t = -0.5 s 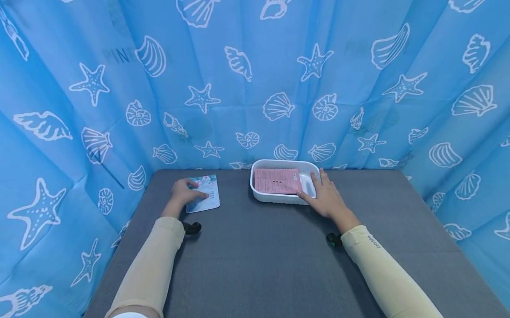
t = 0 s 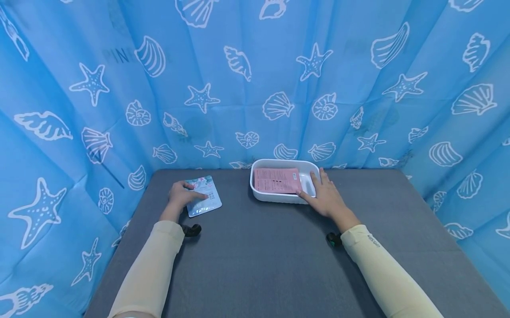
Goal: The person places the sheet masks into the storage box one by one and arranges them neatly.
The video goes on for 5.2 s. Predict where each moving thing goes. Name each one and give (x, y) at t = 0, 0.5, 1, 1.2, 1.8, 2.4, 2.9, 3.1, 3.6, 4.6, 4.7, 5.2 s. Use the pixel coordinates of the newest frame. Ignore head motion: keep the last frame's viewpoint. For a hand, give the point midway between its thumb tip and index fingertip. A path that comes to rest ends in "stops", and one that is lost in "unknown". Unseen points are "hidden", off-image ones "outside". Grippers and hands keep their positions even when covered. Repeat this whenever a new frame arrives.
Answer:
light blue floral sheet mask packet: (202, 195) (204, 197) (208, 201) (211, 202) (219, 202) (232, 189) (244, 175) (247, 175) (252, 176) (268, 179) stops
left hand: (203, 193) (203, 193) (207, 196) (211, 198) (218, 196) (230, 183) (241, 173) (245, 173) (244, 172) (256, 181) (257, 181) (261, 183)

